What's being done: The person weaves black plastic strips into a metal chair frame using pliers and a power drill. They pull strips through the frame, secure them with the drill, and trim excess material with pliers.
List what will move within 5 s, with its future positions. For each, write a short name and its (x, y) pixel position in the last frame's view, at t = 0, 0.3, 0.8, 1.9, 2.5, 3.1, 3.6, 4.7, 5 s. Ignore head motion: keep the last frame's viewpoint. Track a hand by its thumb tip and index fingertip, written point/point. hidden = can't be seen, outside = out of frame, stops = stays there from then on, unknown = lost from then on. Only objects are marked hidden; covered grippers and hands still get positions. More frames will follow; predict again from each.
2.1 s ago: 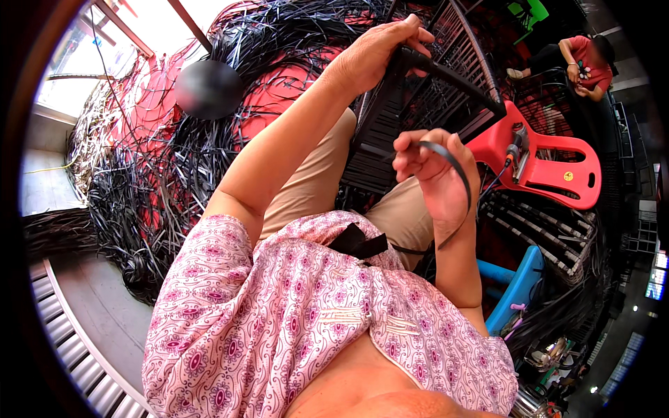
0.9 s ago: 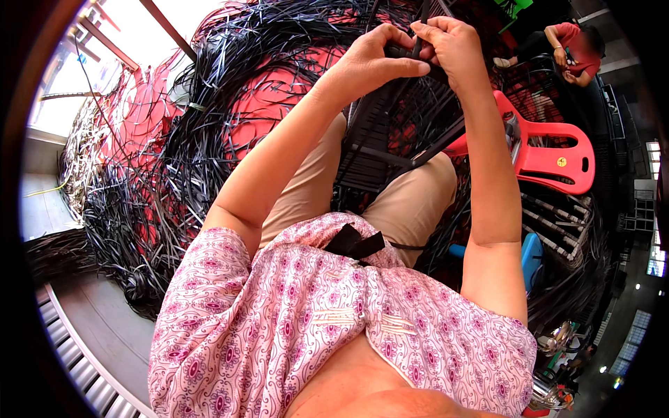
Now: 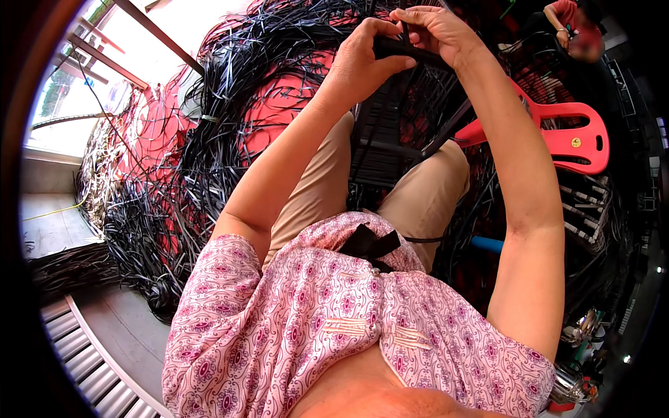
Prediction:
black metal chair frame: (406, 102) (404, 97) (404, 97) (404, 101) (406, 95) (407, 97) (408, 95) (389, 94) (395, 94)
black plastic strip: (405, 28) (408, 15) (415, 15) (414, 31) (396, 84) (405, 21) (445, 22) (426, 26) (411, 35)
left hand: (409, 63)/(396, 35) (407, 62)/(388, 35) (408, 61)/(394, 38) (399, 56)/(401, 46) (399, 51)/(401, 46) (405, 52)/(402, 35) (407, 56)/(401, 45) (409, 26)/(415, 48) (405, 42)/(399, 28)
right hand: (397, 14)/(398, 19) outside/(406, 6) outside/(406, 0) (417, 19)/(426, 11) (397, 77)/(393, 70) (401, 35)/(402, 39) (443, 45)/(445, 35) (418, 36)/(425, 36) (408, 35)/(408, 39)

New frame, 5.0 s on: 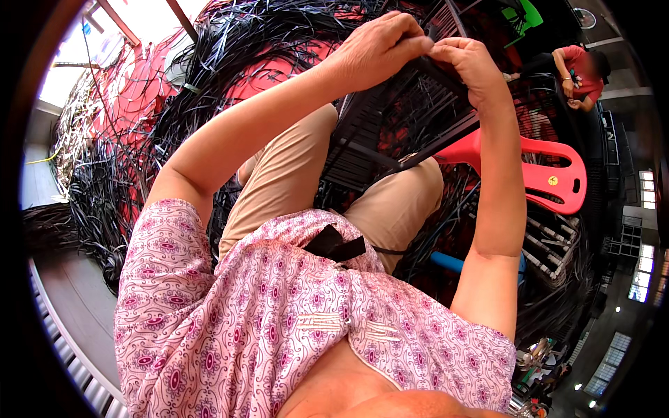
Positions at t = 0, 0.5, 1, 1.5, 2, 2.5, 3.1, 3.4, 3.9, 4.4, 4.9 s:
black metal chair frame: (397, 107) (403, 112) (393, 116) (393, 110) (405, 111) (452, 105) (473, 82) (455, 81) (406, 114) (386, 103) (387, 105)
black plastic strip: (431, 50) (439, 44) (433, 77) (426, 63) (429, 63) hidden hidden hidden hidden hidden hidden
gray pneumatic staple gun (power drill): (506, 151) (506, 151) (506, 151) (506, 151) (506, 151) (503, 150) (501, 150) (524, 155) (502, 199) (438, 150) (439, 149)
left hand: (424, 57)/(421, 40) (429, 77)/(429, 56) (436, 68)/(425, 72) (440, 48)/(428, 68) (426, 80)/(432, 57) (419, 74)/(435, 65) (439, 84)/(443, 72) (434, 73)/(437, 66) (433, 67)/(435, 64) stops
right hand: (426, 49)/(424, 53) (444, 36)/(440, 39) (428, 90)/(433, 83) (427, 68)/(436, 63) (439, 59)/(438, 58) (520, 130)/(521, 129) (491, 148)/(500, 152) (513, 154)/(528, 148) (467, 209)/(487, 199) (418, 195)/(456, 149) (419, 189)/(452, 147)

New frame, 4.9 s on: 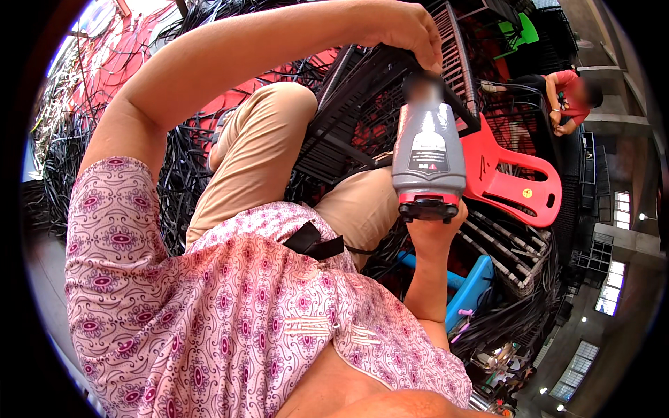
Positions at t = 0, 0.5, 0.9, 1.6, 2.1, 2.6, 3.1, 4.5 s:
black metal chair frame: (382, 104) (396, 107) (438, 115) (425, 106) (463, 114) (446, 114) (464, 107) (397, 111)
gray pneumatic staple gun (power drill): (429, 155) (484, 189) (480, 169) (476, 161) (479, 152) stops
purple-handled cutting pliers: (464, 322) (464, 322) (464, 322) (464, 322) (465, 324) (489, 321) (525, 252) (474, 112)
left hand: (433, 71)/(436, 68) (438, 71)/(435, 70) (420, 80)/(421, 63) (398, 47)/(411, 45) (429, 82)/(437, 78) (427, 85)/(432, 77) (494, 234)/(500, 201) (397, 74)/(387, 40)
right hand: (402, 191)/(440, 154) (450, 203)/(465, 194) (475, 172)/(483, 166) (486, 168)/(500, 172) (463, 306)/(467, 315) (481, 327)/(488, 324) (495, 263)/(479, 242) (453, 129)/(479, 92)

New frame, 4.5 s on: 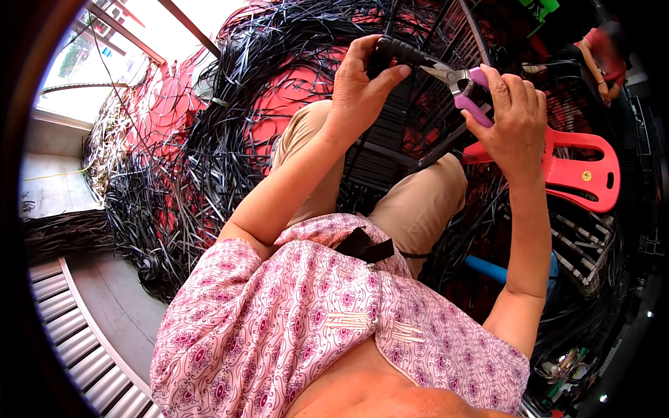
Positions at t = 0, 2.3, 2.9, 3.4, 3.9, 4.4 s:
black metal chair frame: (413, 104) hidden (400, 143) (385, 145) (382, 151) (386, 160)
black plastic strip: hidden hidden (404, 231) (393, 178) (449, 71) (407, 73)
purple-handled cutting pliers: (462, 84) (522, 325) stops
right hand: (476, 111)/(485, 65) (360, 181)/(355, 187) (419, 251)/(411, 247) (428, 169)/(423, 129) (421, 81)/(420, 81) (404, 78)/(410, 82)

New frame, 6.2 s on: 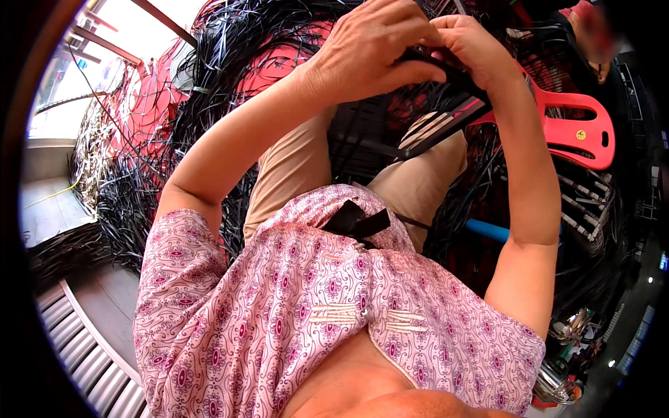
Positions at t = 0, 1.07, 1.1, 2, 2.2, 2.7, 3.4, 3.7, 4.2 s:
black metal chair frame: (402, 104) (392, 97) (392, 97) (399, 101) (397, 102) (394, 95) (418, 102) (449, 90) (459, 56)
black plastic strip: (431, 44) (474, 72) (475, 70) (475, 56) (443, 82) (436, 64) hidden hidden hidden
left hand: (446, 70)/(440, 39) (459, 32)/(432, 71) (459, 31)/(433, 71) (428, 74)/(427, 57) (437, 71)/(433, 65) (439, 52)/(429, 57) (435, 73)/(441, 65) (422, 70)/(428, 62) (442, 96)/(437, 74)
right hand: (413, 34)/(412, 40) (451, 69)/(458, 75) (452, 69)/(459, 75) (477, 73)/(484, 63) (436, 95)/(438, 87) (433, 68)/(443, 65) (512, 117)/(520, 110) (510, 121)/(519, 120) (510, 97)/(523, 102)

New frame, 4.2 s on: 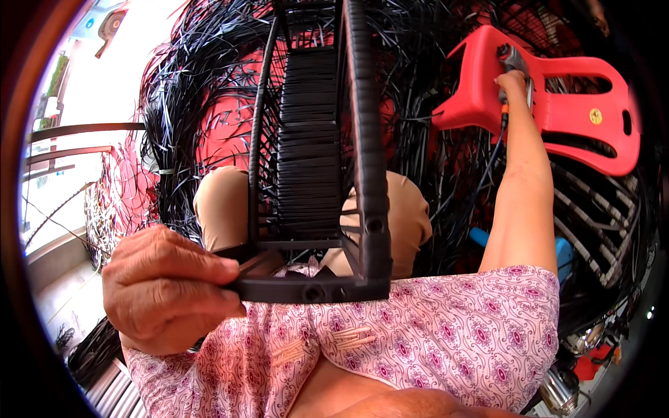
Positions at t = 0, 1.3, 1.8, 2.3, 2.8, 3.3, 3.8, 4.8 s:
black metal chair frame: (314, 157) (248, 254) (245, 256) (249, 259) (244, 272) (241, 275) (316, 190) (267, 310)
gray pneumatic staple gun (power drill): (512, 71) (271, 373) (246, 389) (237, 401) outside (511, 157) (515, 93) (538, 293)
left hand: (251, 314)/(228, 297) (253, 225)/(264, 192) (251, 225)/(260, 198) (253, 226)/(263, 199) (221, 228)/(240, 208) (225, 271)/(222, 260) (240, 265)/(247, 284) (252, 297)/(237, 297)
right hand: (497, 78)/(516, 79) (346, 320)/(345, 316) (337, 320)/(338, 319) (341, 316)/(337, 317) (371, 328)/(388, 329) (509, 142)/(524, 115) (500, 89)/(523, 79) (550, 305)/(552, 306)

